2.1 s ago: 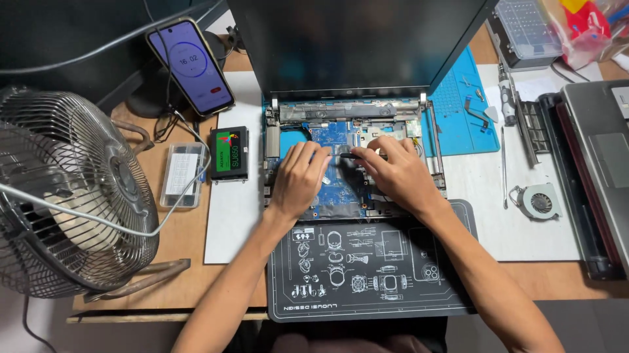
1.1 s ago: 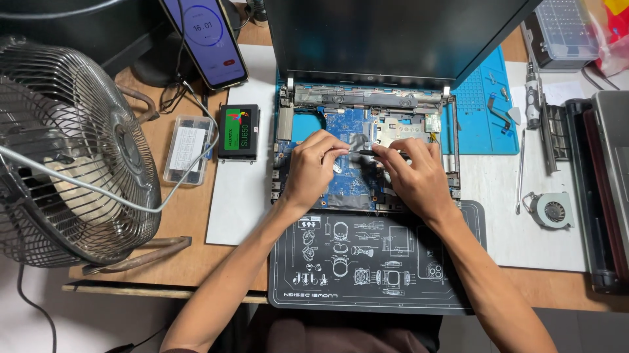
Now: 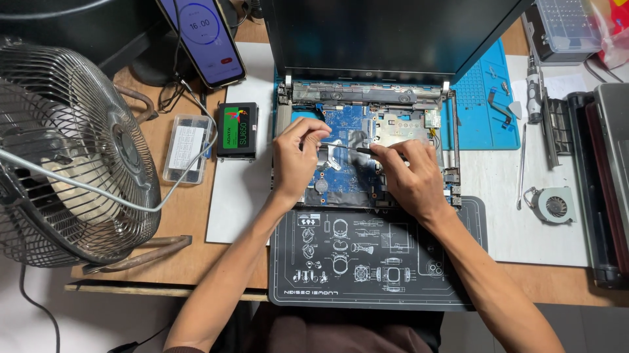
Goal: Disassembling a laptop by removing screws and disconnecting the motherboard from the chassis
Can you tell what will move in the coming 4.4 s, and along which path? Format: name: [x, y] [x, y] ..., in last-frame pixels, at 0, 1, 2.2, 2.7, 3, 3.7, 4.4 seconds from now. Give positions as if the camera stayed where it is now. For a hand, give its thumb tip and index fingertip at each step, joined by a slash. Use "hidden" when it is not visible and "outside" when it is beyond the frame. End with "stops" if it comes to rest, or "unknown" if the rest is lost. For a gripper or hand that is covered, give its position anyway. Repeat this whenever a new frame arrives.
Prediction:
black-handled precision screwdriver: [360, 149] [380, 136] [385, 134] stops
black SSD with green label: [237, 129] [237, 129] [237, 129] [236, 143] [238, 158] stops
left hand: [323, 128]/[330, 135] [248, 100]/[249, 104] [235, 98]/[242, 95] [232, 102]/[239, 96] [235, 105]/[241, 100] [237, 116]/[235, 118] [259, 128]/[235, 117]
right hand: [378, 152]/[376, 149] [397, 140]/[395, 135] [401, 137]/[400, 132] stops

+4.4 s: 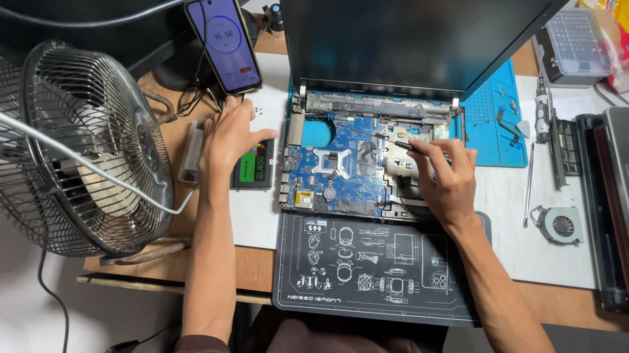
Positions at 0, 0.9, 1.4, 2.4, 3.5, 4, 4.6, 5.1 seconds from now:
black-handled precision screwdriver: [398, 144] [529, 121] [498, 132] [555, 120] [456, 193] [457, 195] [467, 189] [473, 194]
small circuit board with white ribbon cable: hidden [452, 201] [452, 201] [452, 201] [452, 201] [450, 201] [460, 203] [464, 206]
left hand: [273, 135]/[251, 122] [276, 141]/[253, 123] [270, 136]/[251, 117] [305, 94]/[296, 95] [414, 210]/[411, 201] [413, 212]/[415, 197] [379, 189]/[405, 176] [377, 194]/[413, 185]
right hand: [411, 149]/[412, 142] [528, 127]/[539, 126] [497, 141]/[508, 139] [553, 130]/[543, 120] [466, 214]/[477, 209] [467, 216]/[464, 199] [479, 212]/[486, 197] [482, 216]/[484, 197]

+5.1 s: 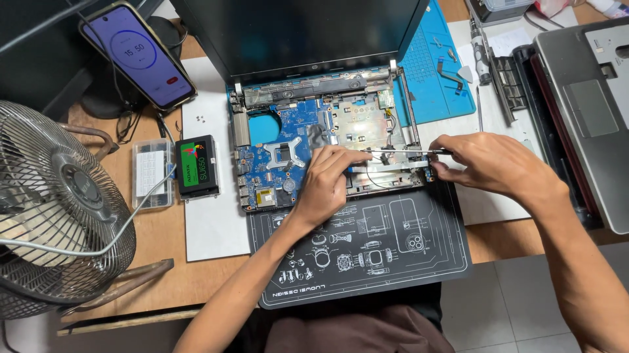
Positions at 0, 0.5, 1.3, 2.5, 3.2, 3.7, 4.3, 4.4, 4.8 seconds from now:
black-handled precision screwdriver: [429, 151] [498, 147] outside [371, 94] [474, 58] [460, 68] [426, 93] [425, 96] [425, 111]
small circuit board with white ribbon cable: [423, 165] [483, 164] outside hidden hidden outside stops
left hand: [338, 173]/[368, 157] [338, 173]/[362, 153] [518, 174]/[546, 167] [251, 111]/[262, 104] [267, 135]/[274, 130] [267, 134]/[275, 130] [272, 136]/[278, 134] stops
right hand: [441, 171]/[440, 152] [506, 170]/[506, 157] outside [385, 104]/[381, 94] [467, 73]/[466, 43] [457, 70]/[462, 62] [424, 94]/[428, 89] [424, 89]/[428, 86] [470, 86]/[473, 69]

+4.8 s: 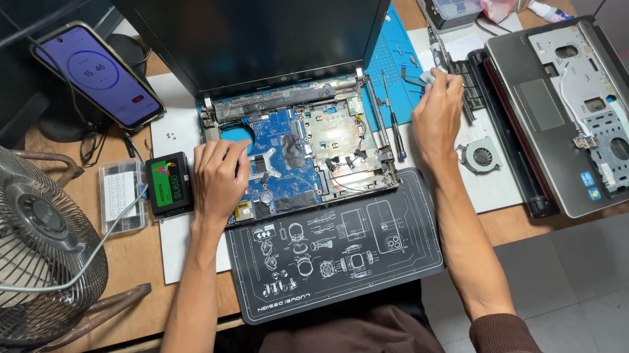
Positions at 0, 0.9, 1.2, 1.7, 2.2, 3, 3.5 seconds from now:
thin black pry tool: hidden hidden [454, 75] [456, 53] [423, 71] [309, 106] [289, 105]
black plastic cover panel: [469, 86] [485, 76] [482, 74] [470, 76] stops
left hand: [242, 149]/[250, 146] [243, 150]/[249, 146] [243, 150]/[247, 142] [243, 150]/[247, 142] [237, 148]/[243, 140] [239, 113]/[240, 114] [237, 114]/[238, 116]
right hand: [431, 88]/[432, 72] [451, 94]/[459, 75] [458, 98]/[466, 74] [460, 82]/[455, 69] [423, 71]/[419, 66] [298, 112]/[298, 105] [272, 107]/[267, 99]

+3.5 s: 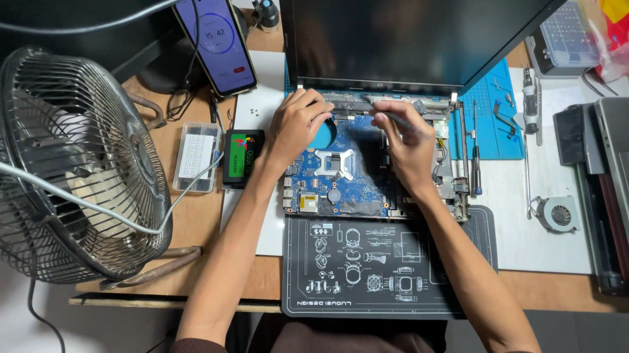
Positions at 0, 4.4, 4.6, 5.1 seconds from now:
thin black pry tool: [395, 117] [373, 141] [373, 139] [373, 135]
right hand: [377, 114]/[374, 105] [359, 131]/[356, 129] [360, 130]/[357, 128] [358, 127]/[356, 123]

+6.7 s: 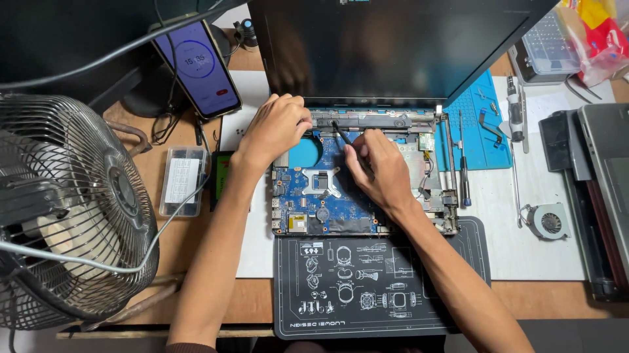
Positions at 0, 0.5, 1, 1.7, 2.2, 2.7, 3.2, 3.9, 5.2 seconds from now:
thin black pry tool: [350, 146] [351, 148] [351, 155] stops
left hand: [308, 120]/[301, 131] [309, 125]/[299, 132] [315, 128]/[303, 132] [314, 129]/[301, 133] [314, 132]/[305, 131] [313, 124]/[304, 130] stops
right hand: [348, 148]/[356, 148] [348, 151]/[358, 159] [347, 157]/[359, 165] [343, 162]/[351, 163] stops

